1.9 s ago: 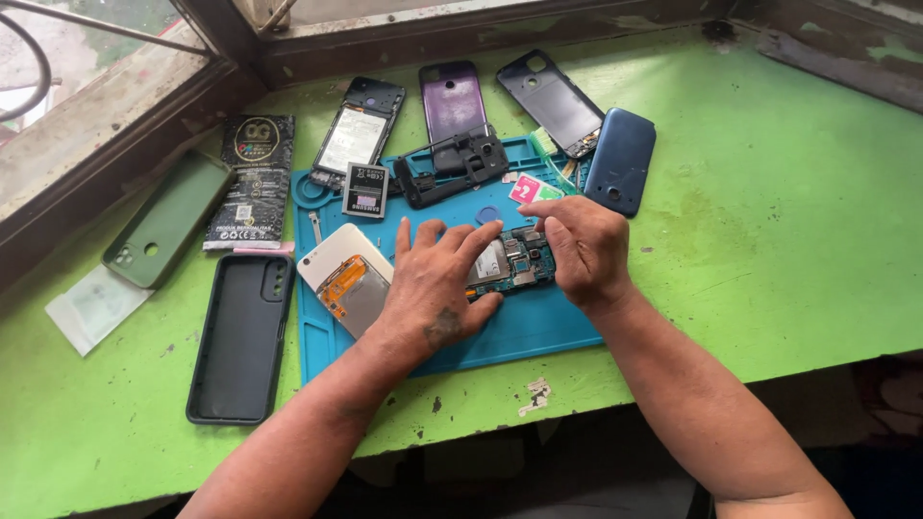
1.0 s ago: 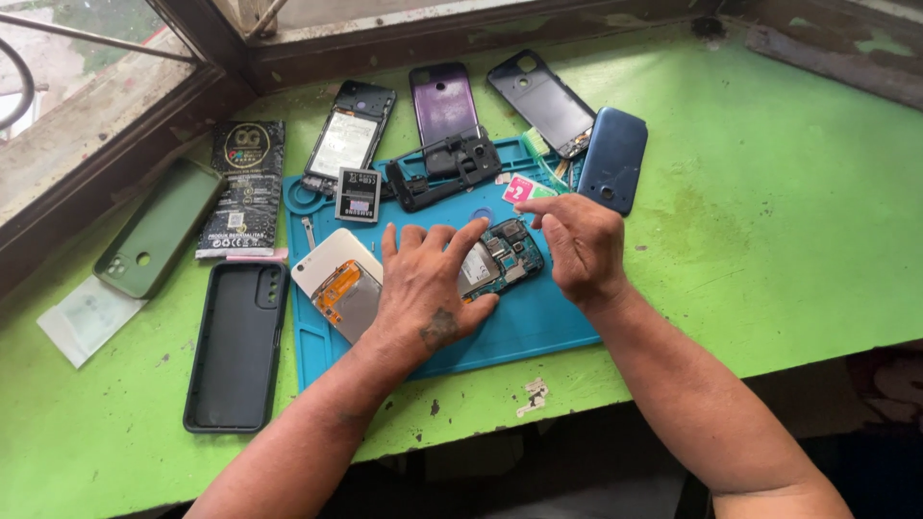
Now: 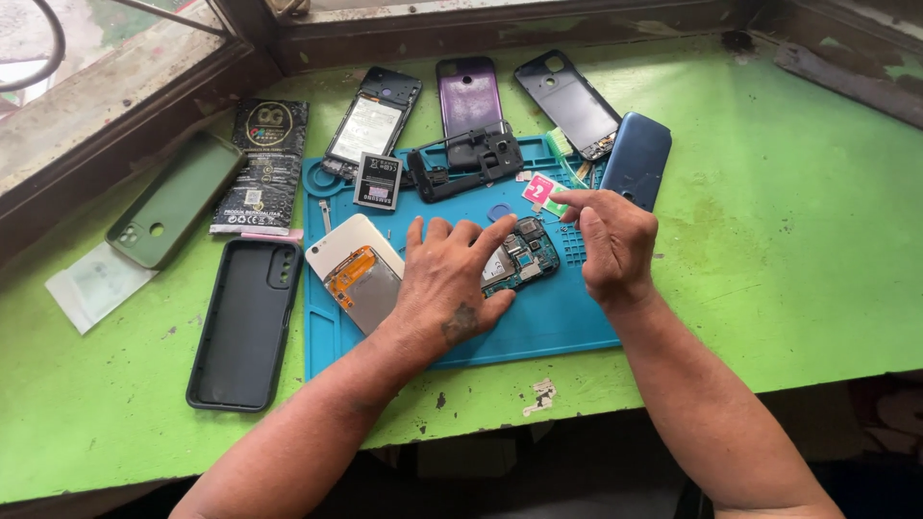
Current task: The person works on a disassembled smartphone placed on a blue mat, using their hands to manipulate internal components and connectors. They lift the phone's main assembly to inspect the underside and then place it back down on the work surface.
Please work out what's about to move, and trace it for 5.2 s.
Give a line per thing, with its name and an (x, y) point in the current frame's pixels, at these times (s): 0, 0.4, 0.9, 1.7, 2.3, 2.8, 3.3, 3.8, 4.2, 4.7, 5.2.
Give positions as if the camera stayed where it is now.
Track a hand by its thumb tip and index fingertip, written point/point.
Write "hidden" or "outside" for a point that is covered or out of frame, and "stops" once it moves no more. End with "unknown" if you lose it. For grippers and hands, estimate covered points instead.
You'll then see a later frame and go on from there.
disassembled smartphone with exposed circuit board: (502, 265) (504, 263) (504, 272) (445, 196) (445, 197) (487, 229) (499, 235) (503, 239) (509, 239) (502, 234) (496, 230)
left hand: (505, 294)/(511, 218) (505, 293)/(521, 199) (483, 257)/(501, 186) (428, 200)/(401, 143) (426, 199)/(395, 146) (469, 228)/(447, 176) (481, 240)/(454, 182) (484, 245)/(452, 185) (491, 247)/(462, 186) (484, 239)/(452, 183) (481, 238)/(449, 174)
right hand: (596, 207)/(553, 193) (586, 208)/(545, 193) (582, 212)/(545, 196) (550, 219)/(532, 206) (523, 237)/(517, 229) (536, 224)/(525, 240) (534, 230)/(529, 237) (541, 225)/(529, 233) (563, 211)/(544, 212) (557, 212)/(536, 212) (536, 221)/(524, 223)

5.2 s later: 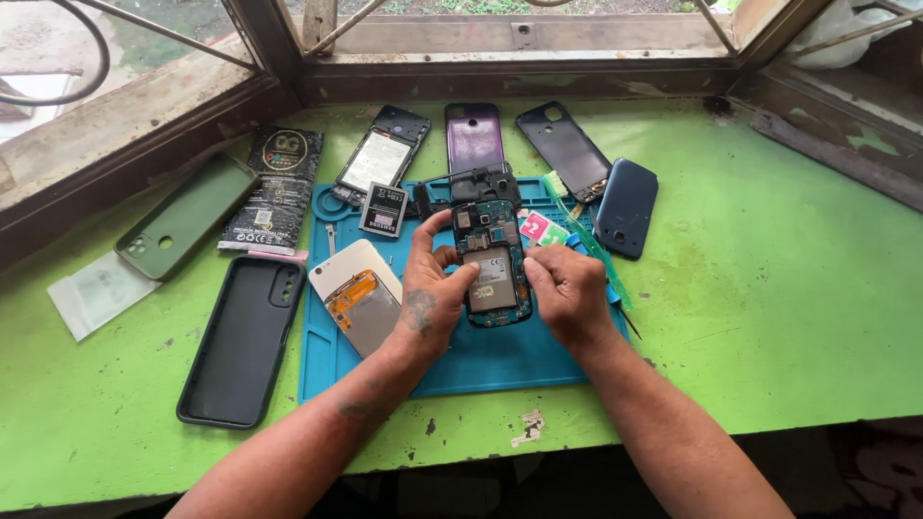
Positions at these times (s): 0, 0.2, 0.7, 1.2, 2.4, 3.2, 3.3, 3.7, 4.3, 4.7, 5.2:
disassembled smartphone with exposed circuit board: (492, 264) (497, 270) (503, 282) (498, 277) (497, 282) (492, 281) (493, 280) (491, 280) (494, 280) (493, 278) (496, 272)
left hand: (477, 270)/(451, 209) (482, 275)/(459, 211) (488, 283)/(476, 212) (486, 285)/(466, 208) (486, 285)/(472, 209) (486, 286)/(469, 206) stops
right hand: (530, 257)/(518, 259) (525, 256)/(519, 266) (532, 258)/(523, 272) (526, 262)/(529, 277) (524, 267)/(525, 278) (519, 268)/(523, 280) (520, 266)/(522, 276) (528, 264)/(522, 277) stops

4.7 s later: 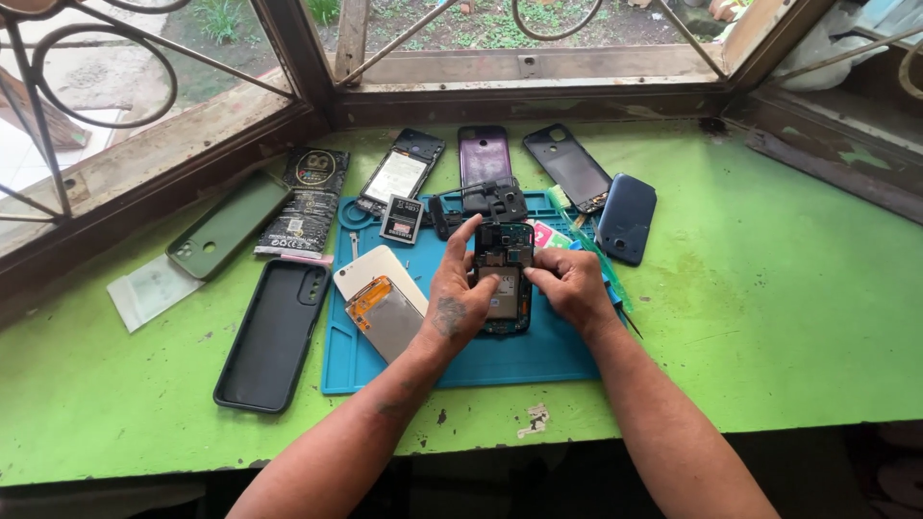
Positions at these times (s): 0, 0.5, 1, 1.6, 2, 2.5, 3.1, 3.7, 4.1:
disassembled smartphone with exposed circuit board: (502, 278) (504, 273) (507, 292) (509, 306) (512, 299) (511, 291) stops
left hand: (496, 280)/(479, 214) (497, 278)/(476, 210) (491, 251)/(499, 242) (504, 262)/(511, 258) (493, 253)/(506, 250) (480, 252)/(492, 248) (489, 261)/(488, 240) (495, 265)/(491, 238) (497, 270)/(491, 234)
right hand: (527, 271)/(533, 280) (529, 271)/(532, 284) (524, 282)/(533, 297) (529, 273)/(539, 295) (529, 268)/(543, 295) stops

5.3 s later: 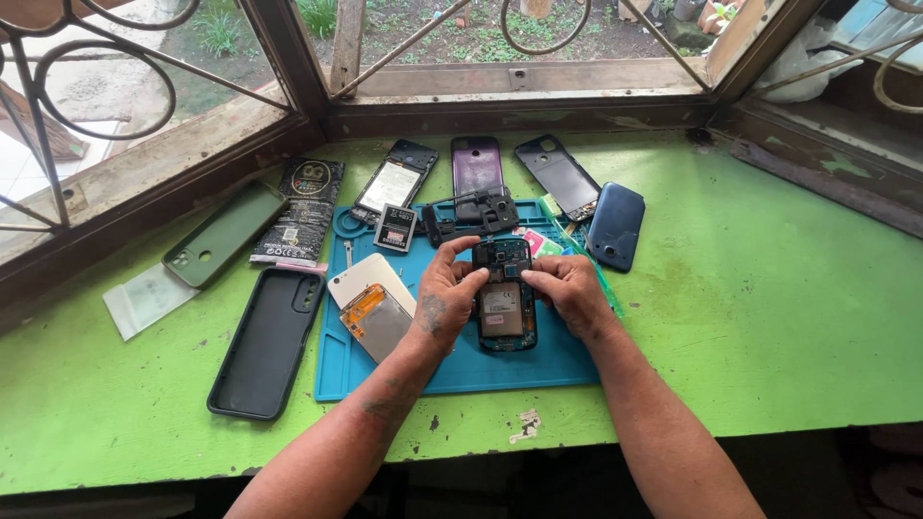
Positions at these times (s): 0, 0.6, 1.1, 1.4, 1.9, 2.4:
right hand: (527, 274)/(532, 291) (528, 271)/(534, 293) (525, 281)/(517, 281) (531, 272)/(517, 268) (530, 269)/(516, 259) (531, 275)/(513, 258)

